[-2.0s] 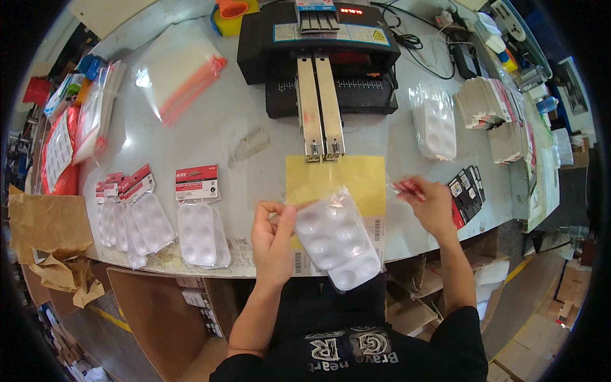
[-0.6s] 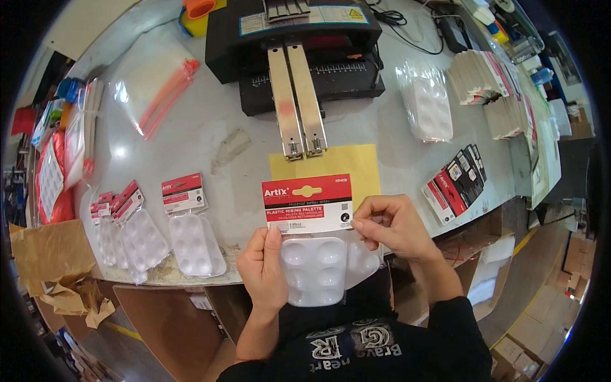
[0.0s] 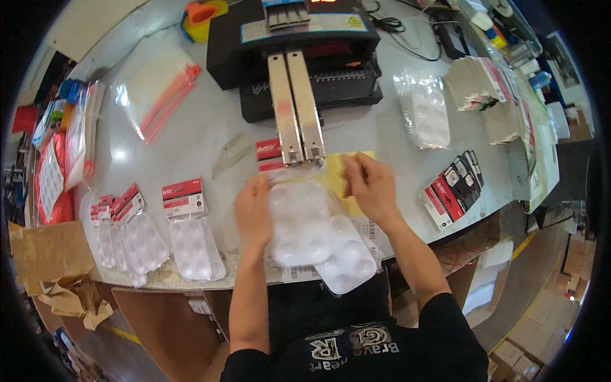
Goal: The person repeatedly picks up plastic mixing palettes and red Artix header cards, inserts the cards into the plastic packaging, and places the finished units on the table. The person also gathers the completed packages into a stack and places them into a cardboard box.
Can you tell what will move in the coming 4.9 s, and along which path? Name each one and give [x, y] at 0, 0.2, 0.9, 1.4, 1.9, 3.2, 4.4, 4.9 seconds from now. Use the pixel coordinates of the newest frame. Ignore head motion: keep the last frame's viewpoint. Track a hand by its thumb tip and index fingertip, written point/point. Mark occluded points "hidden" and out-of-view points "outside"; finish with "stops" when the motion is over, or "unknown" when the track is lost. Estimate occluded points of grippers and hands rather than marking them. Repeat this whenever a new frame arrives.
bagged white mixing palette: [300, 223] [201, 240] [185, 241] [185, 241] [185, 241] [185, 241] hidden hidden
bagged white mixing palette: [346, 256] [346, 256] [336, 258] [334, 270] [332, 266] [317, 272] [176, 246] [176, 246]
bagged white mixing palette: hidden hidden hidden hidden hidden [362, 261] [339, 254] [342, 279]
red Artix header card: [277, 156] [180, 189] [167, 196] [167, 196] [167, 196] [167, 196] hidden hidden
red Artix header card: hidden [442, 200] [438, 194] [434, 216] [355, 214] [304, 202] [168, 194] [168, 194]
red Artix header card: hidden hidden hidden hidden hidden [434, 205] [436, 194] [362, 222]
left hand: [251, 184]/[257, 189] [172, 211]/[162, 205] [293, 242]/[289, 246] [315, 249]/[319, 236] [311, 242]/[318, 237] [272, 225]/[280, 231] [308, 235]/[300, 240] [325, 247]/[330, 240]
right hand: [351, 172]/[349, 174] [463, 177]/[463, 168] [423, 201]/[457, 175] [411, 222]/[424, 196] [354, 221]/[362, 197] [347, 215]/[347, 225] [422, 199]/[452, 172] [357, 229]/[360, 199]

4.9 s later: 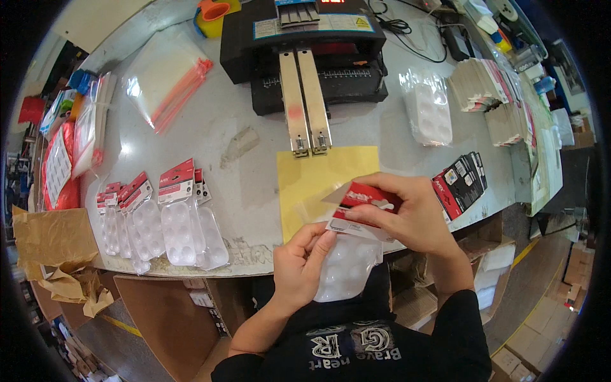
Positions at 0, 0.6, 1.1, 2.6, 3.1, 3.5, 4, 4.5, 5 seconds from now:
bagged white mixing palette: [344, 265] [325, 255] [312, 255] [289, 260] [269, 236] stops
red Artix header card: [365, 208] [335, 201] [311, 195] [291, 199] [284, 192] [277, 186] [269, 177] stops
metal stapler magazine rail: hidden hidden hidden hidden [298, 152] [301, 159] [304, 174] [305, 185] [305, 185]
metal stapler magazine rail: hidden hidden hidden hidden [318, 149] [318, 158] [321, 183] [311, 184] [311, 184]
left hand: [329, 235]/[334, 229] [298, 225]/[305, 228] [277, 215]/[287, 218] [260, 214]/[267, 220] [289, 167]/[284, 152] [295, 152]/[288, 151] [319, 200]/[318, 193] [275, 233]/[274, 224] [270, 240]/[270, 233]
right hand: [359, 216]/[364, 188] [351, 201]/[359, 180] [352, 216]/[352, 220] [402, 179]/[409, 159] [323, 148]/[324, 129] [330, 156]/[337, 145] [337, 194]/[339, 187] [310, 18]/[318, 13] [315, 27]/[322, 23]

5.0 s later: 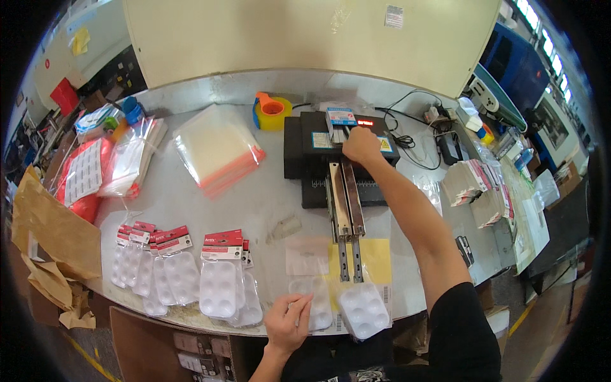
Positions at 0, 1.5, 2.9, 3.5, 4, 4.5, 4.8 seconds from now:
bagged white mixing palette: [312, 301] [312, 301] [312, 301] [312, 301] [312, 301] [314, 305] [323, 327]
red Artix header card: [307, 256] [307, 256] [307, 256] [307, 256] [307, 256] [268, 253] [332, 312]
metal stapler magazine rail: [344, 260] [344, 260] [344, 260] [340, 239] [340, 239] hidden hidden
metal stapler magazine rail: [357, 260] [357, 260] [357, 260] [360, 255] [362, 233] hidden hidden
strip of staples: [346, 134] [356, 290] [342, 256] hidden hidden hidden hidden
strip of staples: hidden [356, 292] [322, 298] [352, 258] hidden hidden hidden
left hand: [306, 303]/[309, 296] [345, 296]/[336, 292] [338, 292]/[329, 286] [334, 246]/[323, 233] [294, 265]/[274, 255] [294, 283]/[287, 283] [314, 303]/[312, 296]
right hand: [350, 143]/[354, 140] [376, 289]/[373, 291] [345, 269]/[345, 254] [356, 291]/[361, 279] [353, 242]/[369, 238] [291, 267]/[281, 246] [348, 324]/[332, 285]

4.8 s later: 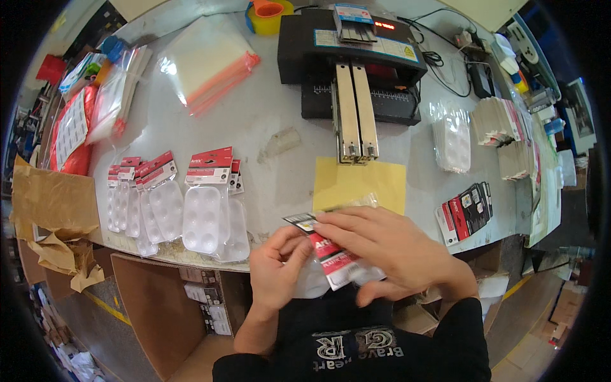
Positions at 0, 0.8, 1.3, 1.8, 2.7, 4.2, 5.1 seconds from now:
bagged white mixing palette: [315, 275] [368, 270] [355, 264] [345, 260] [341, 212] [259, 181] [259, 181]
bagged white mixing palette: [368, 255] [368, 255] [368, 255] [368, 255] [368, 255] [365, 244] [353, 258]
red Artix header card: [329, 253] [382, 223] [368, 207] [347, 200] [325, 155] [237, 138] [237, 138]
red Artix header card: hidden hidden hidden hidden [451, 214] [449, 216] [361, 201]
left hand: [308, 242]/[307, 231] [349, 241]/[350, 240] [328, 225]/[331, 222] [313, 218]/[318, 222] [311, 169]/[315, 185] [332, 225]/[334, 226] [327, 222]/[332, 223]
right hand: [344, 280]/[329, 226] [378, 234]/[386, 213] [389, 206]/[390, 196] [383, 224]/[378, 231] [372, 176]/[367, 180] [443, 219]/[454, 204] [386, 222]/[387, 217]

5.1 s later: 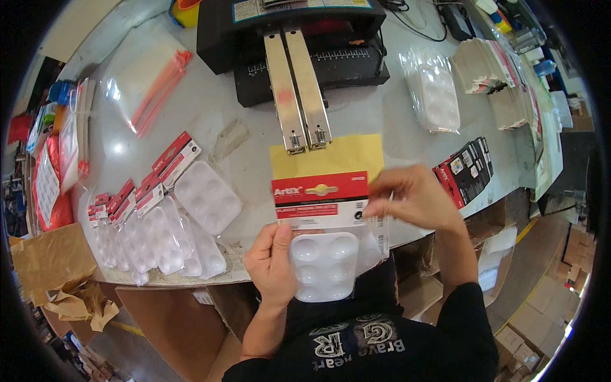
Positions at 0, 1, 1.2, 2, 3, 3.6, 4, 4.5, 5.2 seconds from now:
bagged white mixing palette: [325, 265] [312, 208] [207, 231] [213, 223] stops
bagged white mixing palette: [370, 248] [370, 248] [370, 248] [355, 239] [354, 256] [355, 255] [339, 269] [336, 275] [317, 263]
red Artix header card: [321, 200] [280, 141] [172, 187] [172, 181] stops
red Artix header card: hidden [440, 189] [440, 189] [441, 182] [449, 181] [450, 177] [367, 209] [348, 223] [307, 193]
left hand: [289, 227]/[298, 225] [258, 167]/[267, 177] [176, 197]/[178, 199] [323, 219]/[311, 219] [309, 236]/[300, 241] [314, 247]/[312, 245] [327, 241]/[336, 232] [322, 240]/[322, 241] [273, 214]/[285, 220]
right hand: [360, 214]/[362, 206] [352, 157]/[352, 152] [429, 180]/[464, 146] [424, 190]/[463, 164] [429, 194]/[477, 170] [432, 194]/[452, 177] [360, 229]/[361, 193] [352, 242]/[351, 211] [350, 211]/[350, 216]

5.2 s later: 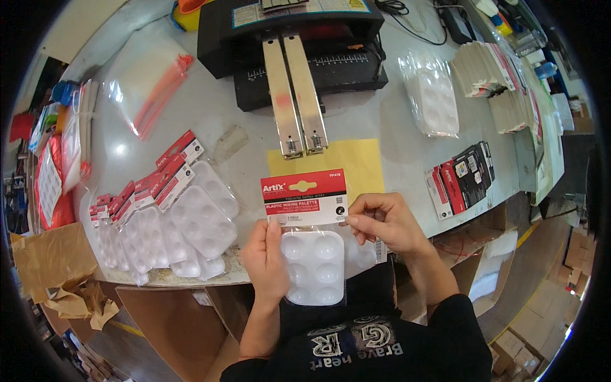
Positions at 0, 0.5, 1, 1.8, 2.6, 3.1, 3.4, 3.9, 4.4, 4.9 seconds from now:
bagged white mixing palette: [313, 266] [308, 210] [308, 210] [190, 228] [190, 228] [190, 228] [190, 228] [190, 228] hidden hidden
bagged white mixing palette: [360, 251] [360, 251] [360, 251] [360, 251] [335, 269] [316, 260] [315, 257] [308, 212] [186, 229] [186, 229]
bagged white mixing palette: hidden hidden hidden hidden hidden [360, 249] [360, 249] [360, 249] [360, 249] [337, 260]
red Artix header card: [305, 198] [275, 147] [277, 144] [174, 177] [174, 177] [174, 177] [174, 177] [174, 177] hidden hidden
red Artix header card: hidden hidden [443, 193] [443, 184] [345, 216] [310, 201] [302, 192] [276, 147] [165, 181] [165, 181]
red Artix header card: hidden hidden hidden hidden hidden [437, 192] [437, 192] [437, 192] [440, 185] [357, 202]
left hand: [271, 217]/[283, 224] [265, 168]/[275, 183] [263, 171]/[272, 181] [311, 220]/[300, 220] [318, 238]/[322, 238] [276, 227]/[287, 224] [272, 213]/[281, 217] [261, 173]/[270, 184] [313, 222]/[296, 220] [320, 239]/[324, 228]
right hand: [347, 216]/[347, 221] [333, 161]/[332, 166] [344, 159]/[340, 167] [436, 190]/[471, 173] [341, 240]/[343, 209] [354, 220]/[354, 226] [345, 202]/[344, 211] [351, 164]/[347, 166] [432, 193]/[469, 173] [355, 223]/[359, 190]

